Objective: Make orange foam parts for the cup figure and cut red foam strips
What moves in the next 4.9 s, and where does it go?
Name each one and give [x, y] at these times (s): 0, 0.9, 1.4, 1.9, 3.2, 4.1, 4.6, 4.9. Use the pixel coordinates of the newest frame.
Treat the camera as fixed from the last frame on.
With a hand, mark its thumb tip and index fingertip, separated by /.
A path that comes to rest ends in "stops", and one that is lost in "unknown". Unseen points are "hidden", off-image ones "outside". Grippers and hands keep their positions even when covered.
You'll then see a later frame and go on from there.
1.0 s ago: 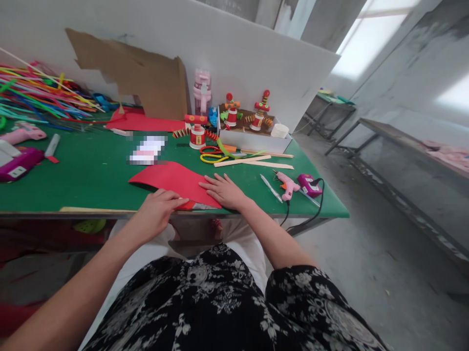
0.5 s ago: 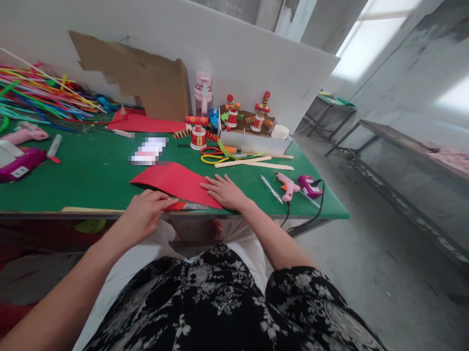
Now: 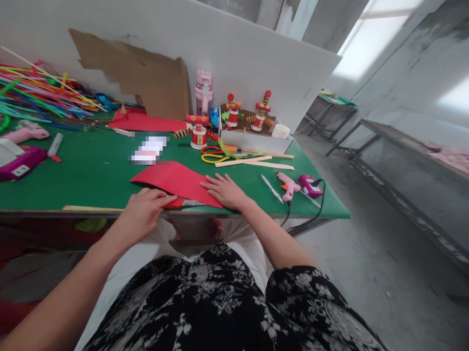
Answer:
red utility knife: [172, 204] [191, 206] [157, 198] hidden [58, 174] stops
red foam strip: [176, 180] [177, 180] [180, 181] [190, 187] [187, 186] [166, 184] [149, 183] [179, 188]
wide red foam piece: hidden hidden hidden [199, 172] hidden [190, 189] [208, 174] [222, 150]
left hand: [158, 206]/[176, 198] [180, 209]/[196, 202] [147, 201]/[159, 192] unknown

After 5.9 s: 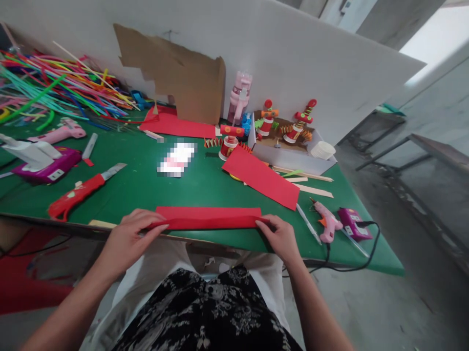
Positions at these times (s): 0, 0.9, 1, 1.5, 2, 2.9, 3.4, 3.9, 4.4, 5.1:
red foam strip: [210, 218] [208, 216] [208, 215] [209, 215] [211, 224] [212, 222] [212, 223] [215, 223] [216, 223] [225, 221]
left hand: [165, 223]/[167, 225] [167, 210]/[161, 216] [167, 210]/[161, 217] [165, 210]/[159, 219] [168, 215]/[162, 222] [168, 214]/[160, 226] [167, 216]/[176, 206] [165, 224]/[199, 228] [167, 226]/[200, 230] [184, 238]/[201, 231]
right hand: [258, 219]/[255, 222] [254, 212]/[259, 220] [254, 212]/[259, 220] [256, 212]/[261, 221] [263, 224]/[267, 233] [262, 220]/[267, 229] [261, 221]/[265, 227] [262, 222]/[265, 221] [262, 222]/[264, 221] [187, 269]/[192, 233]

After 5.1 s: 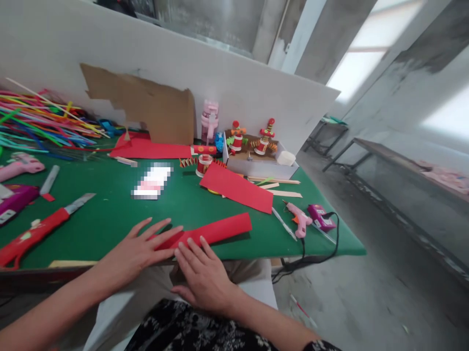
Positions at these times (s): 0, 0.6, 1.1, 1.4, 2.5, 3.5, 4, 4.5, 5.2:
red foam strip: [205, 234] [200, 235] [196, 237] [195, 236] [200, 233] [213, 231] stops
left hand: [164, 261]/[182, 249] [167, 260]/[185, 250] [164, 261]/[183, 250] [165, 263]/[183, 250] [189, 264]/[196, 243] [122, 285]/[124, 244] [210, 266]/[203, 240] [168, 263]/[174, 239] [218, 244]/[214, 221]
right hand: [170, 292]/[172, 253] [175, 279]/[185, 247] [184, 285]/[190, 248] [214, 270]/[217, 239] [189, 281]/[185, 247] [182, 281]/[183, 246] [193, 286]/[203, 239] [237, 269]/[243, 240] [223, 251]/[224, 230]

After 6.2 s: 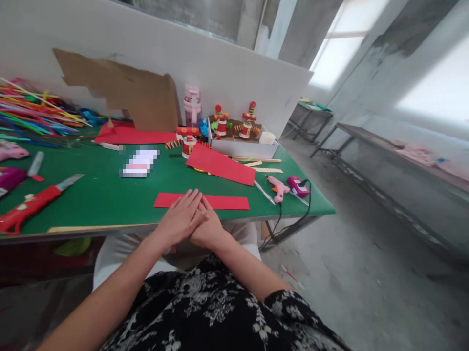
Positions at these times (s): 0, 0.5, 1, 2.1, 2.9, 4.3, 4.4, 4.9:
left hand: [204, 211]/[200, 195] [192, 210]/[182, 193] [181, 212]/[169, 194] [161, 206]/[201, 207] [43, 187]/[42, 184] [144, 220]/[162, 190] [145, 221]/[162, 192] [145, 221]/[163, 197]
right hand: [183, 227]/[176, 203] [214, 211]/[217, 196] [231, 210]/[236, 196] [149, 245]/[145, 271] [159, 206]/[154, 191] [217, 219]/[213, 197] [221, 213]/[222, 192] [210, 197]/[210, 202]

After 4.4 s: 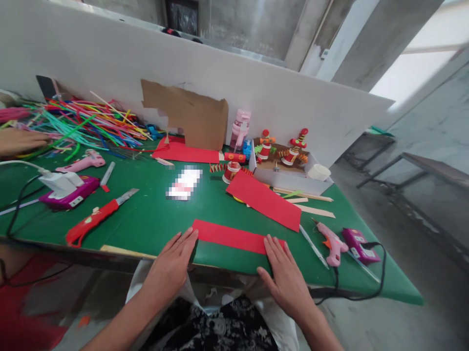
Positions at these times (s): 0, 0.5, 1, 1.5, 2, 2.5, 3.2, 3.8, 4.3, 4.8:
left hand: [177, 256]/[198, 228] [176, 256]/[198, 231] [178, 255]/[198, 232] [177, 255]/[198, 232] [178, 256]/[198, 232] [178, 257]/[202, 239] [215, 258]/[227, 240] [194, 255]/[203, 237] [189, 256]/[200, 237] unknown
right hand: [256, 264]/[259, 235] [246, 242]/[245, 248] [241, 239]/[240, 242] [250, 291]/[244, 283] [235, 317]/[225, 317] [237, 273]/[243, 238] [223, 276]/[227, 241] [257, 276]/[257, 246] [264, 276]/[266, 247] [235, 255]/[231, 234]

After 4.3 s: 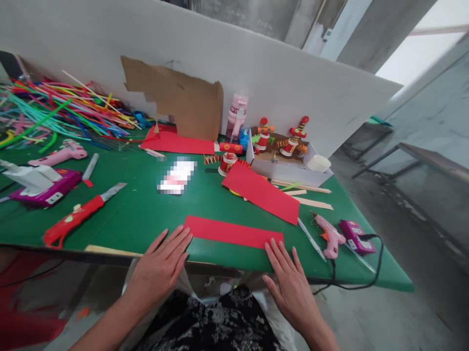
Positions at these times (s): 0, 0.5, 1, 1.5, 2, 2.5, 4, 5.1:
red utility knife: [84, 213] [84, 213] [84, 213] [76, 217] [120, 216] [143, 220] [144, 229] [148, 232]
right hand: [263, 272]/[265, 244] [233, 253]/[229, 231] [225, 247]/[222, 228] [207, 209]/[208, 194] [204, 212]/[205, 195] [203, 213]/[205, 195] [200, 215]/[202, 197] [198, 220]/[192, 212]

